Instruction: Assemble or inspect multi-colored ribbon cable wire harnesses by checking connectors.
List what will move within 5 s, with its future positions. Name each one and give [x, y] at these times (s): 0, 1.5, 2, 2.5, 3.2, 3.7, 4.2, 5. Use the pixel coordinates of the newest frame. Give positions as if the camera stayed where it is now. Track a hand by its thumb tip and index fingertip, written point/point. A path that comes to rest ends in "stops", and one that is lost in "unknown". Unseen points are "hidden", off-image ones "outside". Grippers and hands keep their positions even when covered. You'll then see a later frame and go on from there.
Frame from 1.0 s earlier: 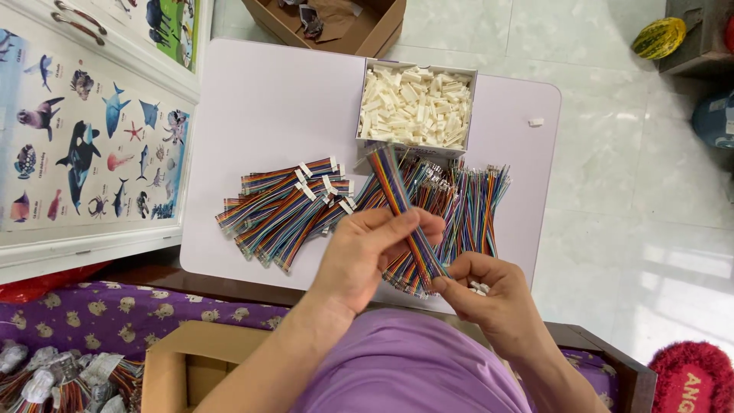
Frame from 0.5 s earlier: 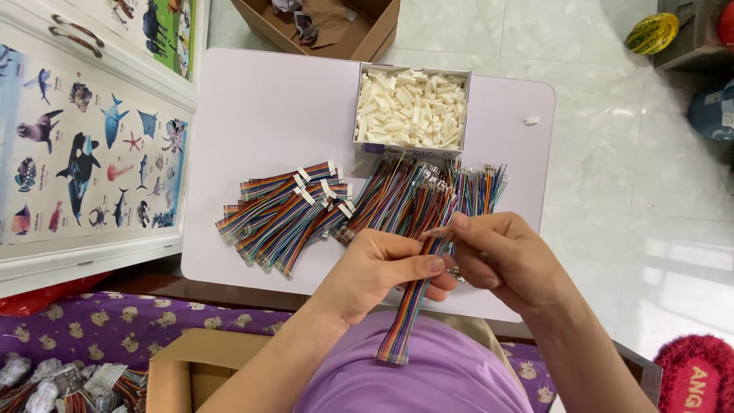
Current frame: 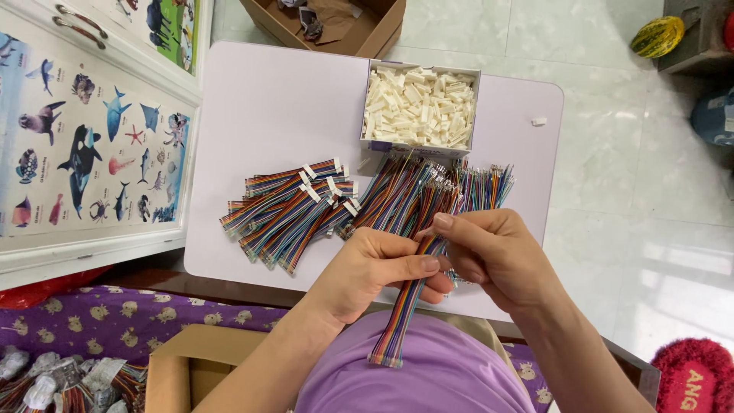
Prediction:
multi-colored ribbon cable: [409, 298] [377, 299] [370, 302] [355, 300] [356, 301] [359, 302] [348, 297] [374, 265]
small white plastic connector: hidden hidden [415, 270] [422, 271] [421, 261] [416, 259] [412, 274] [412, 254]
left hand: [431, 260]/[441, 267] [409, 271]/[417, 279] [414, 287]/[418, 292] [403, 285]/[401, 297] [407, 280]/[408, 287] [412, 271]/[413, 281] [399, 277]/[396, 289] [403, 268]/[396, 282]
right hand: [447, 215]/[432, 240] [428, 267]/[413, 250] [431, 277]/[417, 264] [436, 274]/[421, 265] [428, 270]/[421, 259] [420, 263]/[416, 260] [415, 280]/[415, 276] [412, 260]/[412, 257]

